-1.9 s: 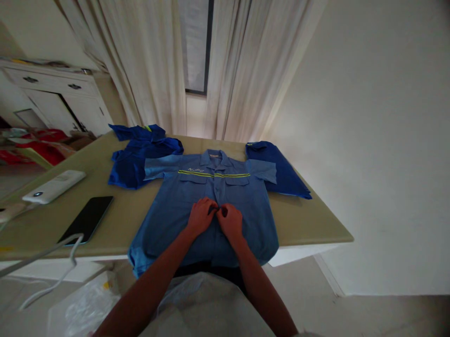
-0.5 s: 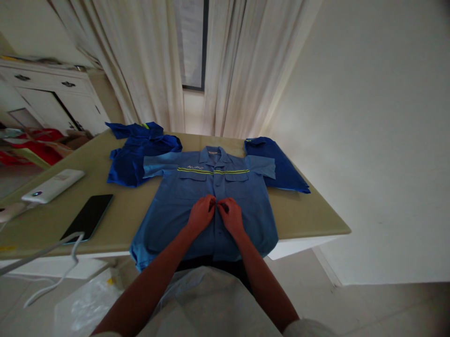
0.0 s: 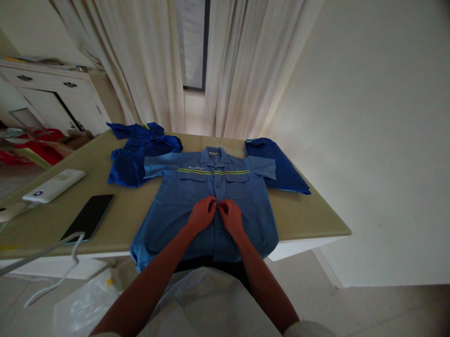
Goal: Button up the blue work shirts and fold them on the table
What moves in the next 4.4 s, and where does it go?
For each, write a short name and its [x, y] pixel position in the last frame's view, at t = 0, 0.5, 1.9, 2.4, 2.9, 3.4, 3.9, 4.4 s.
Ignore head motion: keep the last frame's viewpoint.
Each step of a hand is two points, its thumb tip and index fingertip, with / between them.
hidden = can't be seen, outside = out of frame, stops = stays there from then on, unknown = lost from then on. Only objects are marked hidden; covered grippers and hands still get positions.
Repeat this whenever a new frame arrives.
left hand: [214, 204]/[217, 202] [215, 207]/[219, 204] [217, 203]/[220, 195] [213, 228]/[217, 228] [213, 223]/[219, 223] [213, 223]/[218, 224] [212, 224]/[217, 222] [214, 225]/[221, 224]
right hand: [220, 206]/[218, 206] [220, 205]/[219, 205] [218, 208]/[220, 207] [222, 226]/[221, 228] [223, 223]/[220, 225] [223, 223]/[220, 223] [222, 226]/[217, 223] [222, 227]/[218, 224]

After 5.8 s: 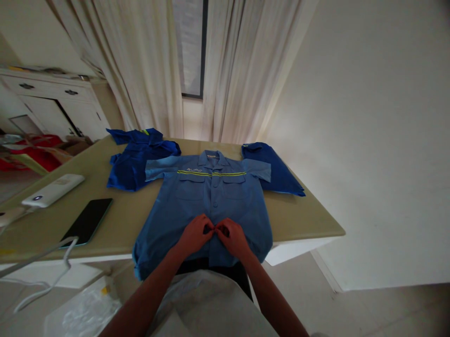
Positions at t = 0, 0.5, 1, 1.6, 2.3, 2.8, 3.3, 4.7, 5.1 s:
light blue work shirt with yellow stripes: [210, 200] [210, 201] [211, 201] [210, 202] [208, 207] [210, 208] stops
left hand: [211, 230]/[212, 231] [210, 227]/[211, 226] [189, 237]/[190, 229] [150, 261]/[134, 254] [150, 173]/[144, 172] [154, 171]/[149, 167] [186, 163]/[187, 160] [151, 175]/[146, 176] [151, 166]/[148, 167]
right hand: [217, 230]/[215, 230] [216, 226]/[214, 227] [250, 219]/[253, 216] [265, 238]/[274, 229] [229, 184]/[231, 178] [222, 178]/[223, 174] [230, 168]/[229, 160] [183, 180]/[183, 175] [178, 174]/[181, 174]

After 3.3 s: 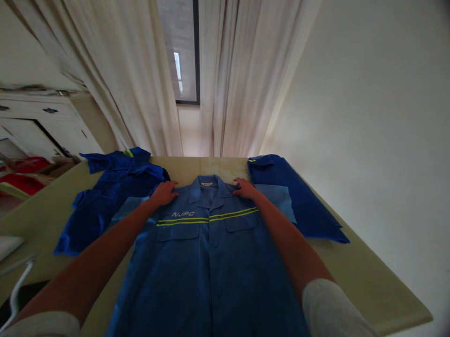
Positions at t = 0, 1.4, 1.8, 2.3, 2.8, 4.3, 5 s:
light blue work shirt with yellow stripes: [208, 260] [211, 273] [211, 273] [210, 280] [212, 273] stops
left hand: [178, 192]/[179, 186] [121, 226]/[116, 225] [118, 214]/[119, 212] [159, 218]/[163, 207] [139, 239]/[152, 224] [140, 248]/[147, 241] [141, 249]/[157, 236]
right hand: [234, 193]/[233, 182] [170, 224]/[171, 214] [162, 218]/[169, 212] [172, 197]/[164, 203] [186, 211]/[191, 203] [162, 204]/[163, 209] [186, 211]/[190, 200]

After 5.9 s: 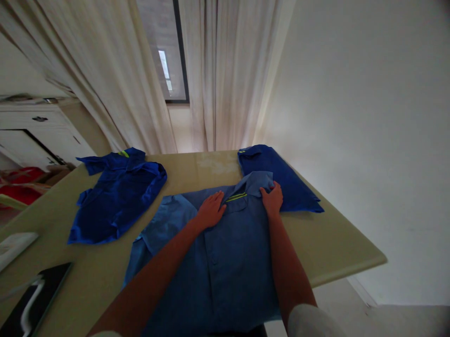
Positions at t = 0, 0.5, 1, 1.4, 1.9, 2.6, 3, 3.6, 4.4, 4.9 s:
light blue work shirt with yellow stripes: [210, 245] [217, 248] [213, 252] [212, 253] [212, 252] [212, 253] [213, 253] [215, 251] [215, 247] [218, 249]
left hand: [224, 204]/[224, 194] [247, 203]/[245, 193] [247, 204]/[247, 193] unknown
right hand: [261, 188]/[273, 182] [264, 188]/[274, 184] [271, 182]/[275, 185] [266, 186]/[270, 189] [264, 186]/[266, 185] [270, 187]/[285, 181] [272, 176]/[275, 181] [264, 171]/[270, 166] [269, 179]/[274, 181] [266, 185]/[270, 182]

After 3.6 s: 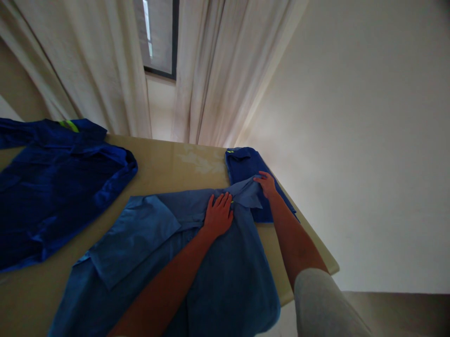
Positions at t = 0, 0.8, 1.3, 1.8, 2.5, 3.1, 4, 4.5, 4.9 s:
light blue work shirt with yellow stripes: [190, 262] [191, 257] [194, 260] [194, 261] [189, 261] [187, 262] [187, 265] [182, 265] [180, 263]
left hand: [232, 210]/[233, 196] [232, 210]/[233, 198] [232, 210]/[235, 199] [231, 214]/[234, 205] [223, 194]/[218, 194] [221, 210]/[215, 209] [221, 200]/[220, 190] [220, 204]/[222, 200] [169, 252]/[168, 226]
right hand: [252, 177]/[257, 173] [258, 188]/[261, 190] [254, 193]/[258, 190] [229, 221]/[216, 214] [243, 230]/[239, 225] [243, 230]/[238, 224] [245, 239]/[241, 239] [233, 233]/[238, 217] [235, 232]/[239, 220]

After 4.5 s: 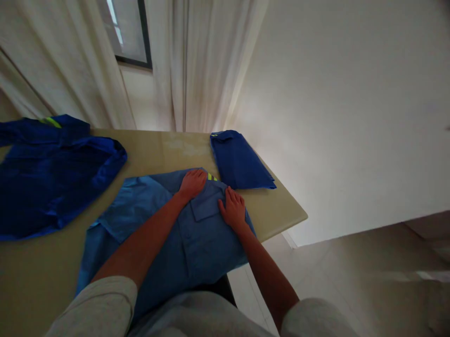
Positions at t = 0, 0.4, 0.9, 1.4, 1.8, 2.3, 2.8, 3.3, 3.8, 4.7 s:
light blue work shirt with yellow stripes: [180, 230] [178, 228] [180, 228] [182, 233] [181, 231] [176, 211] [174, 198] [169, 229] [176, 219] [170, 219]
left hand: [207, 178]/[209, 175] [166, 217]/[162, 197] [100, 218]/[111, 207] outside outside/[112, 335] [48, 227]/[62, 223] [98, 236]/[89, 234] [57, 284]/[48, 270] [144, 208]/[140, 197] [111, 201]/[112, 192]
right hand: [219, 199]/[223, 188] [222, 199]/[225, 190] [222, 198]/[224, 190] [256, 239]/[260, 233] [244, 261]/[247, 262] [249, 185]/[237, 187] [232, 200]/[239, 192] [244, 224]/[243, 219] [220, 192]/[219, 189] [217, 181]/[215, 171]

